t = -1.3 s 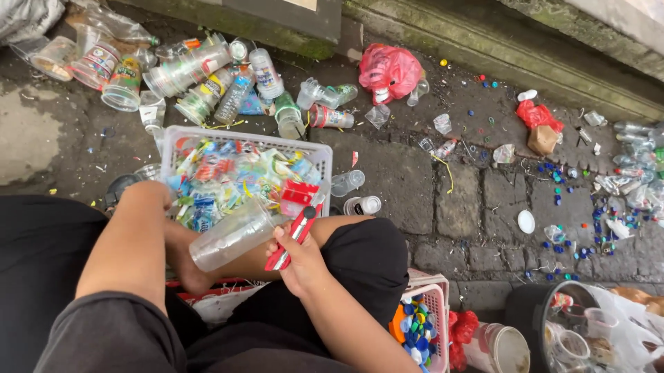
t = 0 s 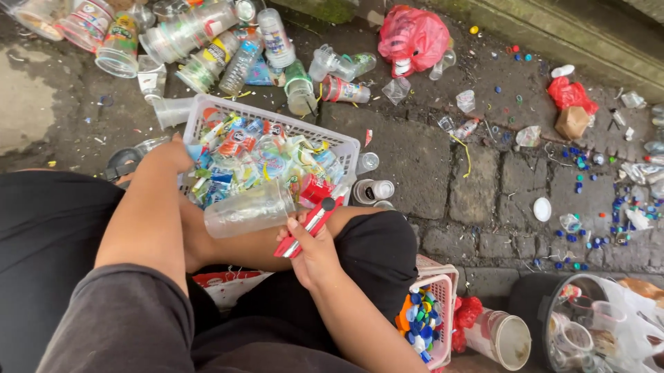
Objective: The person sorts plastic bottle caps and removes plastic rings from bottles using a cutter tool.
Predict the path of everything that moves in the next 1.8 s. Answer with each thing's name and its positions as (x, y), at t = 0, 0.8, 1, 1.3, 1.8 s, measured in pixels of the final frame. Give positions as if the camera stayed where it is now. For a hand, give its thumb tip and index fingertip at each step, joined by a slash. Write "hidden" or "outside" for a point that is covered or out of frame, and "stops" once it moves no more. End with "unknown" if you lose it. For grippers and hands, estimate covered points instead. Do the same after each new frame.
stack of clear plastic cups: (249, 210) (279, 191) (278, 192) (277, 194) (269, 190)
red utility cutter: (306, 228) (329, 206) (327, 210) (324, 212) (320, 206)
left hand: (190, 162)/(180, 138) (211, 158)/(197, 138) (199, 168)/(182, 163) (133, 191)/(140, 210) (170, 180)/(175, 202)
right hand: (291, 222)/(303, 223) (320, 198)/(326, 200) (321, 200)/(327, 204) (323, 198)/(325, 200) (316, 194)/(317, 195)

